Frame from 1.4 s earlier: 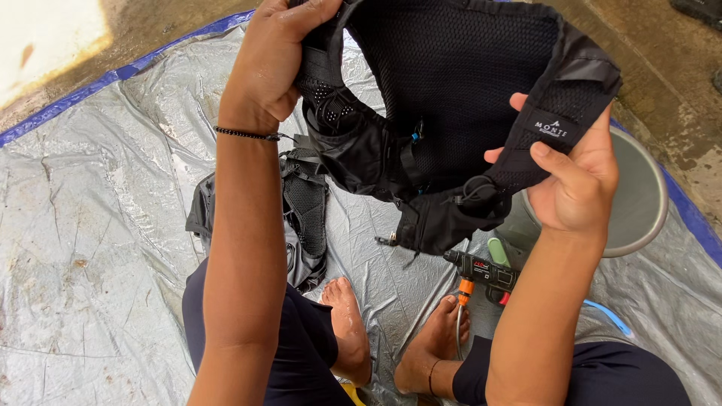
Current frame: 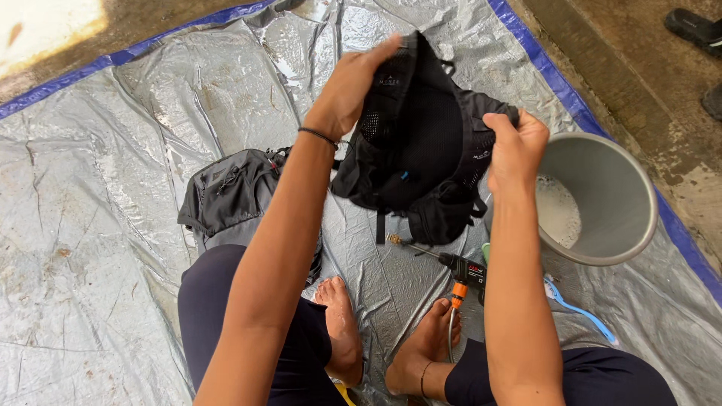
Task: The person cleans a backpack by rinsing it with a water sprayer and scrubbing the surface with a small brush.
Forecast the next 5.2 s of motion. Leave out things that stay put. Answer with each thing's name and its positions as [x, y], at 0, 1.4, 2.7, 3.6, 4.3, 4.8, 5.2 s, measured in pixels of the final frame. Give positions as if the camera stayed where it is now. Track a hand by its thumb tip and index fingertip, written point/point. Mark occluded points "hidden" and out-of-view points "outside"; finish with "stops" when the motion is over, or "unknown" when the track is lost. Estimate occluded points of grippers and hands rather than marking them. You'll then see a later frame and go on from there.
black vest-style backpack: [420, 141] [413, 191] [407, 210] [417, 217] [412, 211] [417, 222] [411, 219]
left hand: [403, 41]/[410, 71] [426, 263]/[424, 244] [392, 203]/[392, 190] [403, 208]/[397, 193] [381, 205]/[370, 201] [401, 226]/[375, 221] [378, 201]/[382, 182]
right hand: [486, 121]/[506, 138] [446, 234]/[448, 231] [409, 199]/[412, 195] [436, 204]/[450, 188] [440, 216]/[442, 202] [392, 200]/[386, 187] [420, 205]/[421, 189]

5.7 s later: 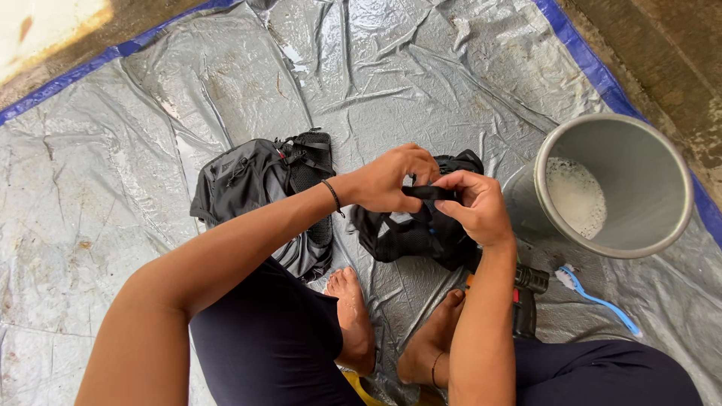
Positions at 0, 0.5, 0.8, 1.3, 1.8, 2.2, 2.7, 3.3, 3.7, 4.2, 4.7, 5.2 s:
black vest-style backpack: [420, 220] [421, 214] [420, 214] [427, 213] [427, 215] [424, 212] [419, 205] [410, 165] [392, 162] [417, 174] [443, 192] [446, 191]
left hand: [426, 210]/[420, 200] [400, 192]/[405, 177] [397, 183]/[397, 174] [389, 172]/[390, 162] [361, 157]/[360, 149] [387, 203]/[383, 174] [408, 184]/[408, 184] [367, 146]/[372, 126] [382, 130]/[393, 111] [357, 125]/[351, 131] [384, 224]/[390, 183] [414, 151]/[417, 148]
right hand: [435, 207]/[436, 191] [446, 192]/[447, 191] [450, 191]/[450, 188] [469, 195]/[464, 181] [457, 186]/[461, 184] [445, 178]/[455, 162] [483, 172]/[485, 167] [494, 171]/[493, 170] [443, 189]/[421, 174] [457, 227]/[458, 174] [466, 191]/[491, 142] [489, 173]/[498, 179]

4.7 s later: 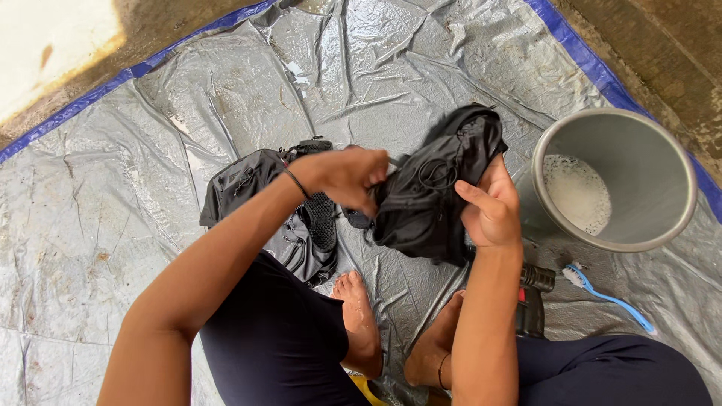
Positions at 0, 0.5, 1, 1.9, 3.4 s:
black vest-style backpack: [434, 189] [438, 189] [444, 179] [423, 231] [452, 175]
left hand: [378, 223]/[384, 183] [404, 151]/[409, 148] [428, 183]/[428, 166] [404, 161]/[394, 178] [445, 122]/[419, 116]
right hand: [457, 188]/[479, 139] [480, 169]/[490, 175] [398, 186]/[387, 163] [425, 167]/[424, 144] [458, 130]/[459, 105]

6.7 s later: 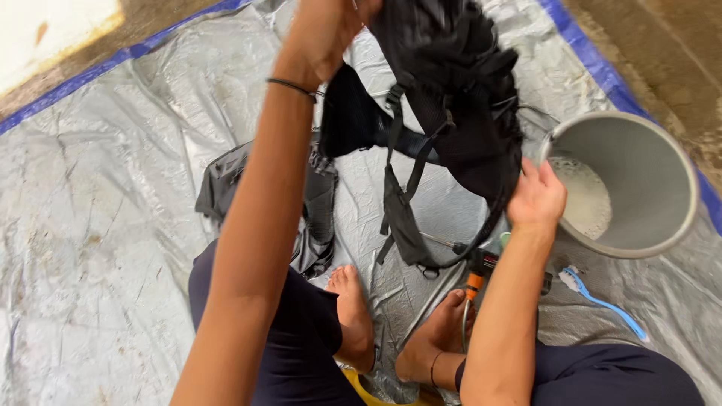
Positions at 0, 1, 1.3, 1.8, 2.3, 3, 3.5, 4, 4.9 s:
black vest-style backpack: [446, 107] [388, 143] [368, 159] [440, 105] [426, 180] [436, 69] [415, 153] [415, 153] [402, 149]
black cordless water sprayer gun: [485, 265] [485, 265] [485, 265] [485, 265] [485, 265] [485, 265] [504, 279] [490, 279] [481, 186]
right hand: [544, 160]/[517, 148] [405, 185]/[402, 180] [354, 219]/[347, 188] [396, 191]/[450, 148] [513, 168]/[525, 169] [487, 94]/[516, 112] [465, 225]/[496, 230] [507, 290]/[524, 280] [467, 199]/[473, 193]

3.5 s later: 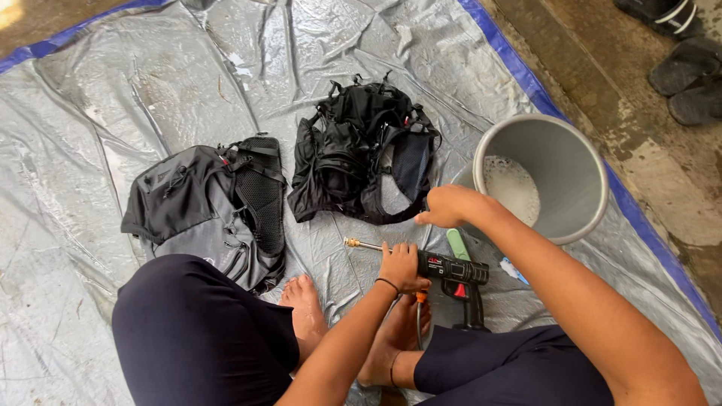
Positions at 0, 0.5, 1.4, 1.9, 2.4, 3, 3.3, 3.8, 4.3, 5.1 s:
black vest-style backpack: [363, 152] [363, 152] [350, 151] [351, 155] [350, 154] [347, 152] [349, 151] [348, 147] [352, 144] [350, 139]
black cordless water sprayer gun: [453, 273] [441, 274] [426, 186] [420, 250] [442, 237] [454, 219] [459, 217] [413, 192] [399, 228] [383, 238]
left hand: [433, 286]/[413, 255] [416, 287]/[396, 254] [410, 231]/[397, 209] [352, 207]/[352, 214] [363, 205]/[351, 203] [334, 181]/[336, 186] [330, 180]/[334, 185] [338, 186]/[341, 193] [366, 193]/[350, 168] [351, 158]/[354, 163]
right hand: [415, 224]/[443, 227] [457, 283]/[471, 272] [414, 199]/[419, 192] [408, 260]/[412, 270] [436, 242]/[434, 260] [443, 226]/[440, 250] [444, 221]/[441, 248] [401, 227]/[433, 206] [374, 247]/[412, 238] [355, 266]/[396, 245]

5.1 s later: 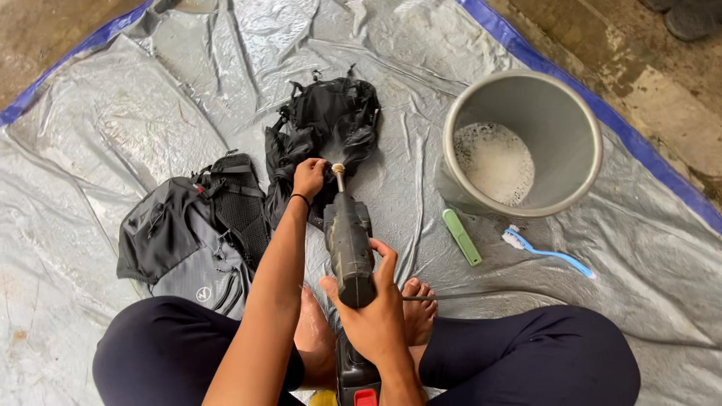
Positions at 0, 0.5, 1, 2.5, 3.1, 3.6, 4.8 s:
black vest-style backpack: [323, 138] [317, 145] [308, 146] [308, 149] [310, 156] [311, 157] [324, 154]
black cordless water sprayer gun: [351, 250] [342, 254] [348, 255] [358, 251] [370, 250] [385, 244] [440, 267]
left hand: [325, 159]/[330, 162] [319, 161]/[327, 162] [327, 184]/[316, 175] [328, 178]/[331, 181] [333, 182]/[329, 178] [329, 190]/[325, 187] [343, 219]/[326, 194]
right hand: [326, 287]/[369, 253] [319, 287]/[361, 258] [331, 287]/[366, 258] [345, 286]/[374, 251] [354, 279]/[381, 256] [371, 266]/[391, 260] [422, 278]/[455, 267]

